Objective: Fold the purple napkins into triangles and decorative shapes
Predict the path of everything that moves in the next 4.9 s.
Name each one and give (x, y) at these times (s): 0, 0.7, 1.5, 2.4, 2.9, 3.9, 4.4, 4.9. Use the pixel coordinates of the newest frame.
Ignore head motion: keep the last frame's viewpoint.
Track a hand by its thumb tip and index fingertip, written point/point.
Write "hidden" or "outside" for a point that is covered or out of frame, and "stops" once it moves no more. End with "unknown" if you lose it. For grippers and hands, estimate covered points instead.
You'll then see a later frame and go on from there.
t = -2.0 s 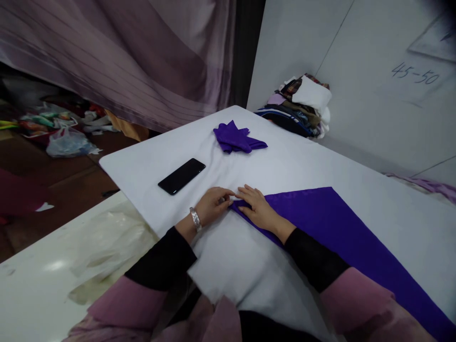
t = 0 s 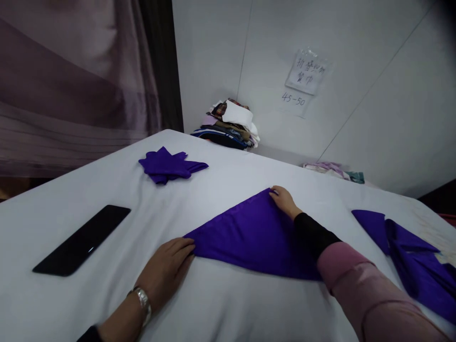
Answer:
left hand: (193, 255)/(198, 247) (194, 254)/(197, 249) (193, 249)/(195, 245) (181, 239)/(175, 246) (180, 241)/(173, 249) stops
right hand: (269, 193)/(267, 191) (272, 186)/(270, 187) (270, 188)/(269, 184) (274, 233)/(271, 217) (278, 193)/(275, 191) (274, 189)/(272, 191) (262, 197)/(260, 191) (254, 201)/(257, 190)

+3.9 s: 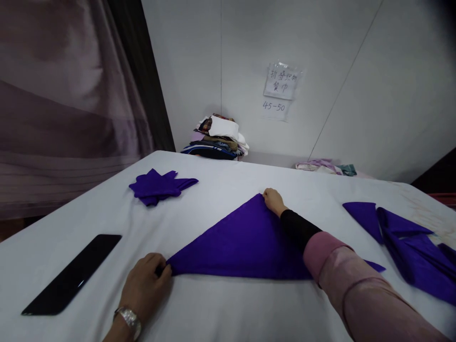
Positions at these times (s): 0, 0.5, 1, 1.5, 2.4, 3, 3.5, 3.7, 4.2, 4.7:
purple triangular napkin: (255, 244) (255, 244) (254, 243) (266, 230) (252, 225) (257, 229) (257, 232) (256, 223) (258, 234) (253, 249)
left hand: (168, 265)/(164, 274) (168, 265)/(165, 273) (169, 263)/(165, 271) (169, 262)/(165, 270) (222, 247)/(224, 232) (220, 250)/(226, 239) unknown
right hand: (265, 194)/(263, 197) (253, 204)/(251, 198) (244, 209)/(248, 198) (217, 256)/(214, 230) (261, 262)/(259, 233) (342, 245)/(338, 229) (301, 247)/(300, 227) (251, 274)/(249, 239) (330, 240)/(331, 227) (246, 236)/(244, 216)

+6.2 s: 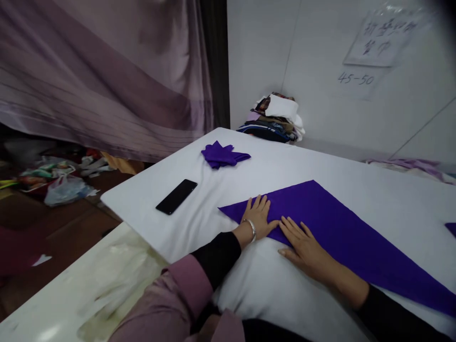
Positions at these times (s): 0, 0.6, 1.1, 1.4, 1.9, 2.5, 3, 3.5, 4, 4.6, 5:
purple triangular napkin: (319, 217) (323, 223) (326, 225) (326, 223) (327, 223) (325, 226) (321, 223) (312, 218) (325, 222) (322, 224) (326, 226)

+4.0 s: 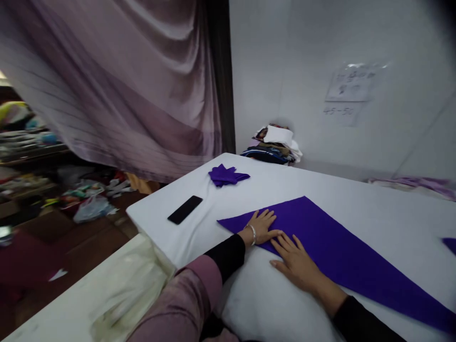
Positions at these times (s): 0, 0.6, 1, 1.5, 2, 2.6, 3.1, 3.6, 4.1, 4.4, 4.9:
left hand: (280, 232)/(277, 216) (228, 208)/(225, 203) (223, 227)/(222, 222) (220, 226)/(220, 226) (216, 226)/(217, 227) (216, 225)/(217, 226) (214, 225)/(215, 226) (211, 222)/(215, 222) (245, 260)/(242, 233) (234, 247)/(232, 227) (220, 223)/(220, 218)

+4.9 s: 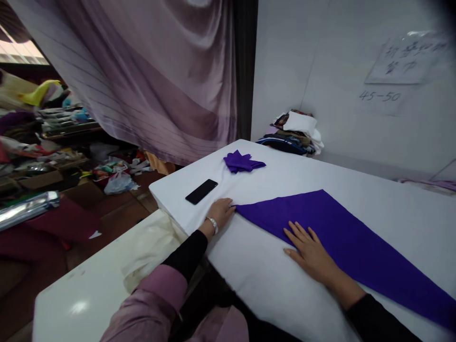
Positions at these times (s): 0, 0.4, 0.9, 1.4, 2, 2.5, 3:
purple triangular napkin: (329, 228) (325, 229) (320, 222) (307, 209) (308, 213) stops
left hand: (234, 207)/(234, 202) (233, 203)/(232, 206) (290, 223)/(288, 208) (276, 218)/(283, 216) stops

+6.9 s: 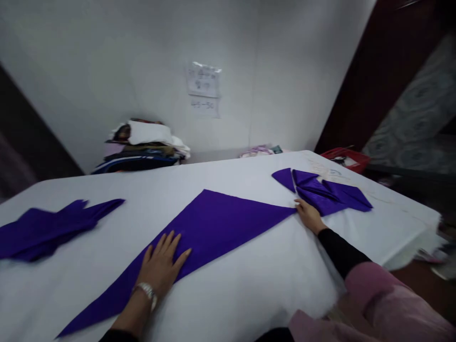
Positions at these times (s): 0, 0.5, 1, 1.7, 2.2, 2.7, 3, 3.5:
purple triangular napkin: (205, 229) (206, 225) (206, 225) (207, 231) (213, 233) (209, 235) (213, 234) (214, 239)
left hand: (183, 253)/(182, 237) (174, 261)/(186, 248) (175, 261)/(186, 248) (190, 250)/(181, 236) unknown
right hand: (298, 205)/(294, 201) (298, 202)/(293, 200) (296, 205)/(294, 200) (234, 249)/(224, 228) (275, 213)/(273, 201) (216, 193)/(213, 190) (209, 192)/(208, 191) (201, 199)/(201, 191)

